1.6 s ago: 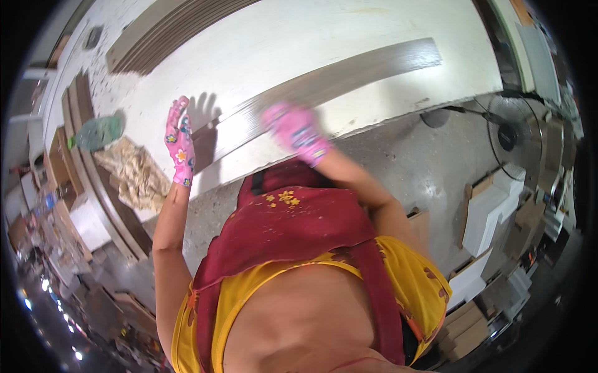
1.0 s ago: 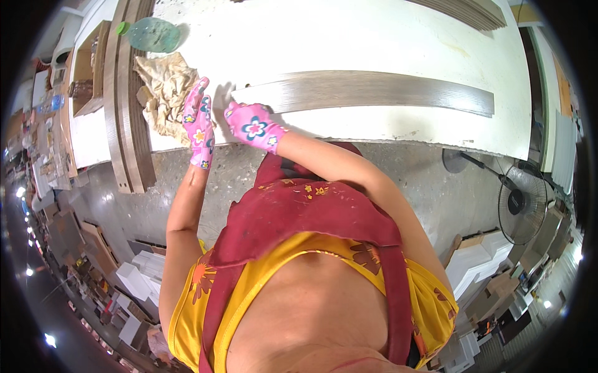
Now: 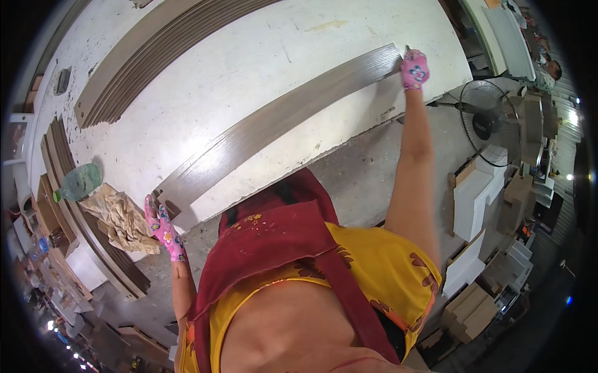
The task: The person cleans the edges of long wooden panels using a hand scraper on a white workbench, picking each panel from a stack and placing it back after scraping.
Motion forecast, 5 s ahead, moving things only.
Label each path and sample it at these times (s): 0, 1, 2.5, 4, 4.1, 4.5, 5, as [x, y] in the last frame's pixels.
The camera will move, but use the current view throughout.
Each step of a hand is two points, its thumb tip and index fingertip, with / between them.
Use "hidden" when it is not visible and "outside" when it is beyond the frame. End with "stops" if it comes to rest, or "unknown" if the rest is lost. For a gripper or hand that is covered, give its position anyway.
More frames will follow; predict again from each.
small metal scraper blade: [407, 49] [351, 66] [410, 74] [400, 80] [400, 80] [403, 70] [407, 58]
long wooden panel: [276, 114] [271, 115] [270, 108] outside outside [115, 59] [115, 59]
left hand: [162, 207]/[148, 197] [162, 205]/[152, 199] [163, 207]/[154, 197] [152, 43]/[144, 11] [153, 41]/[145, 10] [172, 80]/[166, 49] [215, 179]/[207, 156]
right hand: [405, 52]/[406, 54] [363, 69]/[362, 65] [414, 71]/[409, 66] [405, 78]/[405, 75] [405, 78]/[405, 75] [374, 79]/[372, 73] [405, 63]/[405, 64]

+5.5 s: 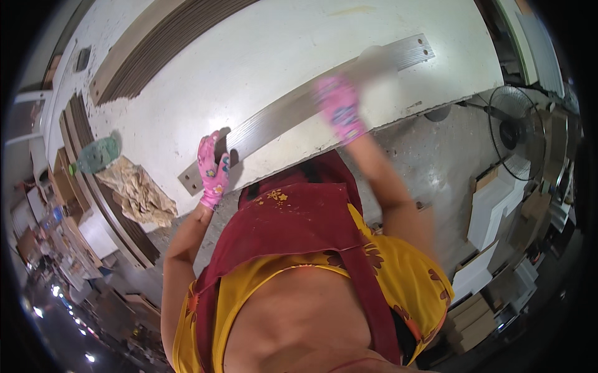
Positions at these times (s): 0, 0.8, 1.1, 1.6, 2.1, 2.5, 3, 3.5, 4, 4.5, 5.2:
small metal scraper blade: hidden hidden [282, 97] [189, 175] [391, 45] [426, 41] [443, 56] [437, 53] [431, 49] [337, 92] [196, 186]
long wooden panel: [299, 104] [261, 127] [255, 133] [261, 128] [286, 112] [302, 104] [302, 105] [305, 101] [298, 112] [263, 127] [270, 130]
left hand: [230, 154]/[218, 135] [180, 180]/[181, 168] [180, 180]/[183, 168] [170, 182]/[170, 167] [173, 185]/[164, 174] [178, 190]/[172, 180] [181, 187]/[172, 180] [190, 182]/[177, 171] [182, 185]/[180, 175] [178, 184]/[177, 173] [176, 194]/[173, 183]
right hand: [319, 84]/[323, 83] [202, 184]/[204, 183] [276, 109]/[278, 110] [198, 182]/[198, 179] [390, 54]/[395, 54] [430, 44]/[430, 45] [443, 58]/[441, 57] [323, 84]/[326, 85] [422, 54]/[425, 53] [216, 161]/[217, 158] [211, 183]/[210, 180]

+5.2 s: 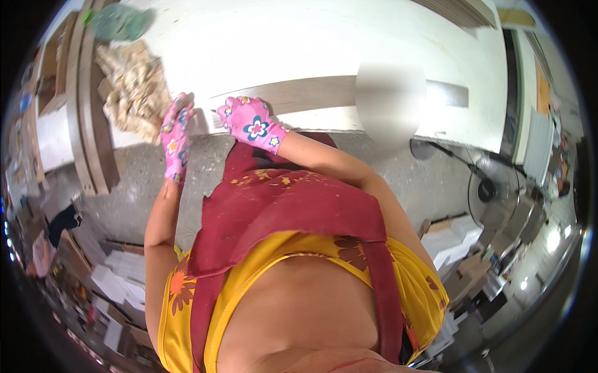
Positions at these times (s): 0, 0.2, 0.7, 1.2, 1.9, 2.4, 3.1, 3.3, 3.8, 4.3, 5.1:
small metal scraper blade: [215, 111] [256, 99] [353, 83] [474, 106] [472, 105] [470, 107] [474, 109] [442, 64] [414, 16] [486, 153] [461, 112]
long wooden panel: [332, 91] [321, 93] [368, 84] [378, 90] [364, 78] [383, 8] outside outside outside outside outside
left hand: [184, 110]/[185, 97] [196, 110]/[192, 93] [336, 116]/[335, 71] [332, 112]/[344, 72] [344, 95]/[333, 81] outside outside outside outside outside outside
right hand: [236, 114]/[235, 111] [333, 81]/[334, 79] [366, 92]/[367, 90] [471, 108]/[470, 108] [468, 108]/[469, 108] [467, 109]/[468, 109] [470, 111]/[469, 110] [435, 77]/[433, 73] [409, 28]/[407, 23] [481, 152]/[486, 152] [499, 81]/[503, 77]

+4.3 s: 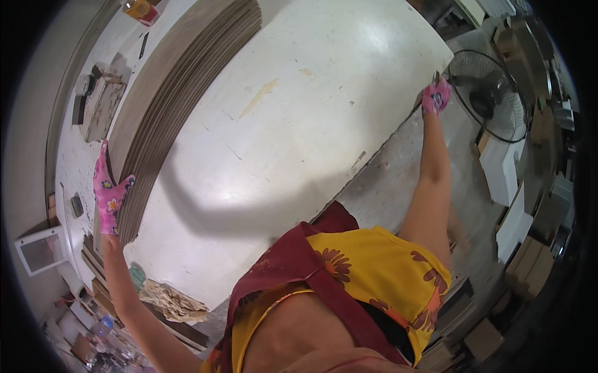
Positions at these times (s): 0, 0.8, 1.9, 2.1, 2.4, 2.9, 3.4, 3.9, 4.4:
small metal scraper blade: [436, 77] [354, 105] stops
long wooden panel: [149, 73] [149, 73] [164, 98] [162, 103] [184, 123] [189, 142] [178, 135] [175, 135] [170, 130]
stack of long wooden panels: [170, 89] [170, 89] [180, 108] [179, 112] [196, 129] [200, 149] [195, 145] stops
left hand: [128, 177]/[106, 142] [98, 257]/[103, 250] [117, 242]/[118, 231] [121, 246]/[122, 235] [135, 261]/[135, 251] [136, 282]/[135, 268] [131, 279]/[130, 269] [130, 275]/[129, 264] [120, 271]/[131, 266]
right hand: [431, 82]/[436, 74] [336, 26]/[336, 8] outside outside [300, 6]/[288, 9] [324, 7]/[307, 15] [305, 3]/outside [299, 1]/outside outside

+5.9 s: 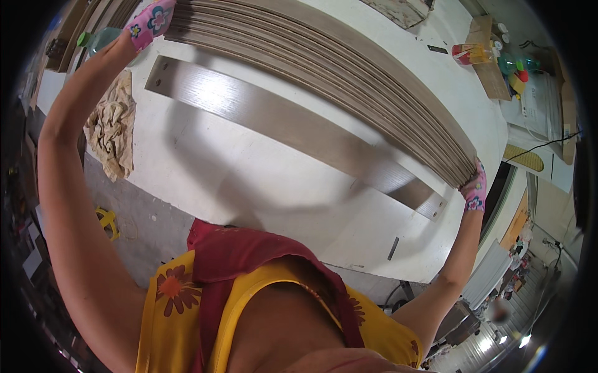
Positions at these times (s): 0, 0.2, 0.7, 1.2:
stack of long wooden panels: [338, 67] [336, 64] [346, 51] [356, 47]
left hand: outside/[191, 4] outside/[189, 4] outside outside
right hand: [477, 161]/[469, 157] [468, 137]/[460, 141] [468, 127]/[460, 135] [477, 138]/[468, 141]

